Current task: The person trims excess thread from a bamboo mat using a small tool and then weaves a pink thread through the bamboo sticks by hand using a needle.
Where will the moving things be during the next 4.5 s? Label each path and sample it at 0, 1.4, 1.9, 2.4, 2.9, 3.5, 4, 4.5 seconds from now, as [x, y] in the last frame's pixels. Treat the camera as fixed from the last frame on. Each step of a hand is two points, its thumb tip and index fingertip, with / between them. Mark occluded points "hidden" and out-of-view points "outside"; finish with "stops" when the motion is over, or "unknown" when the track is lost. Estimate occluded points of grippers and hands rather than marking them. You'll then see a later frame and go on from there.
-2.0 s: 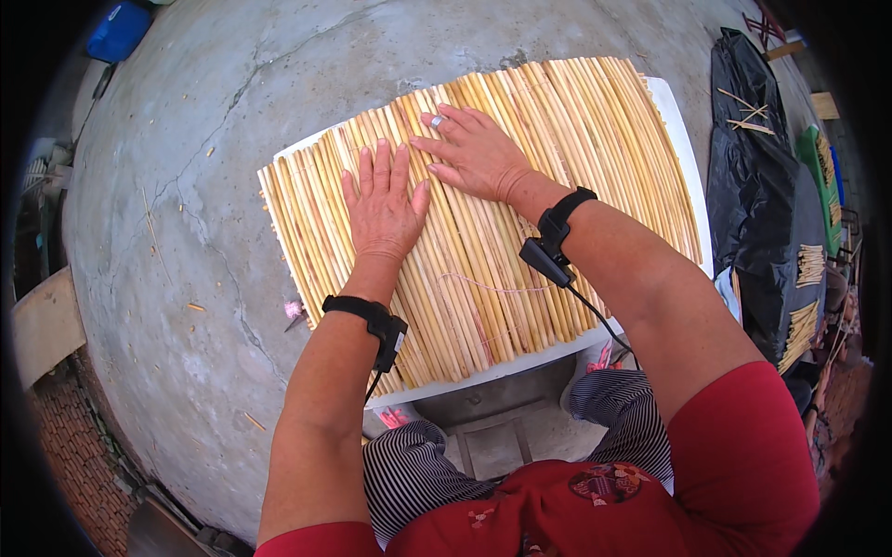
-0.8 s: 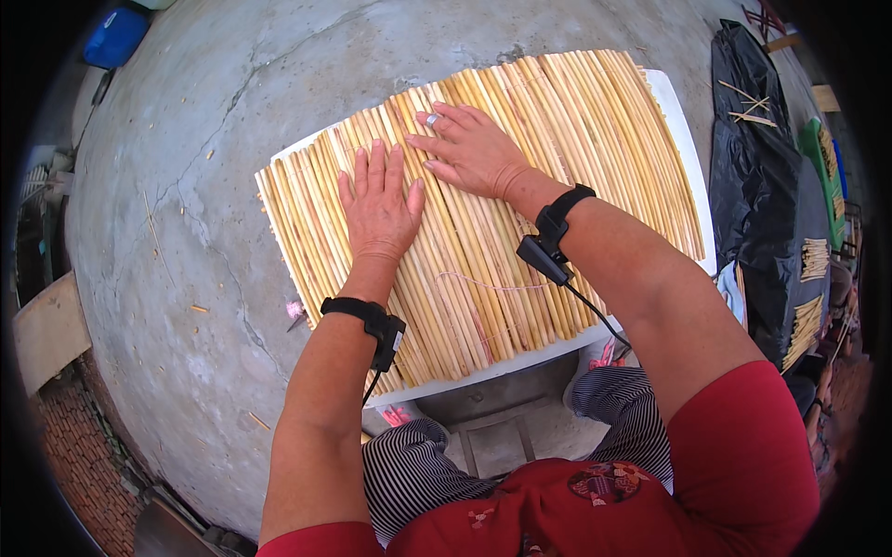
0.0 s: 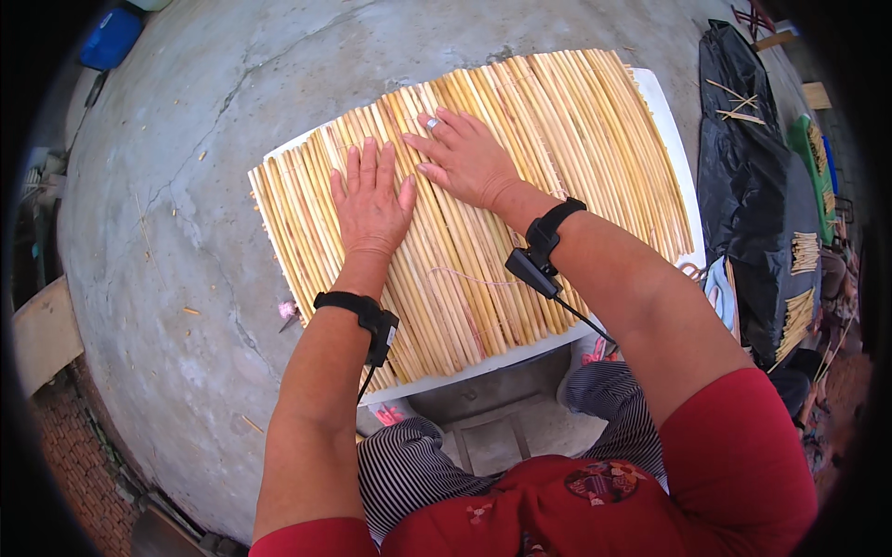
left hand: [409, 176]/[387, 140] [410, 185]/[414, 155] [425, 210]/[427, 179] [437, 253]/[441, 219] [437, 252]/[441, 221] unknown
right hand: [420, 162]/[408, 130] [447, 214]/[441, 178] stops

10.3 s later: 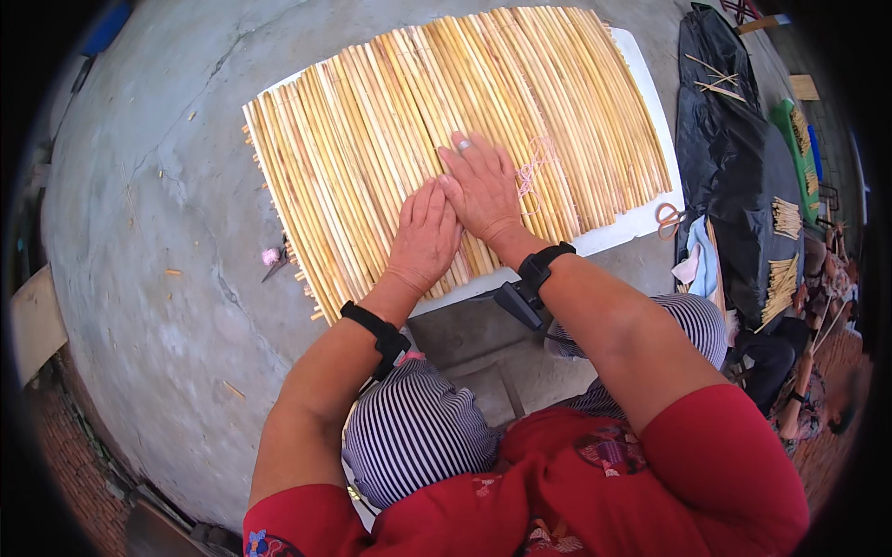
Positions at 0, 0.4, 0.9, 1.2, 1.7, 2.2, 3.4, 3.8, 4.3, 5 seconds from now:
pink thread with needle: [534, 166] [534, 166] [534, 166] [534, 166] [534, 166] [534, 166] [534, 166] [534, 166] [513, 172] [581, 170]
left hand: [458, 223]/[454, 188] [452, 228]/[451, 197] [447, 234]/[446, 191] [411, 266]/[419, 232] [412, 279]/[423, 251] [413, 276]/[417, 249] [418, 269]/[416, 225] [416, 264]/[415, 223] [420, 263]/[419, 224] [371, 227]/[356, 188]
right hand: [440, 177]/[444, 149] [438, 176]/[441, 146] [432, 176]/[438, 146] [433, 177]/[439, 146] [434, 176]/[440, 147] [431, 178]/[435, 147] [435, 178]/[438, 146] [479, 189]/[471, 172] [477, 214]/[477, 206] [661, 173]/[624, 149]

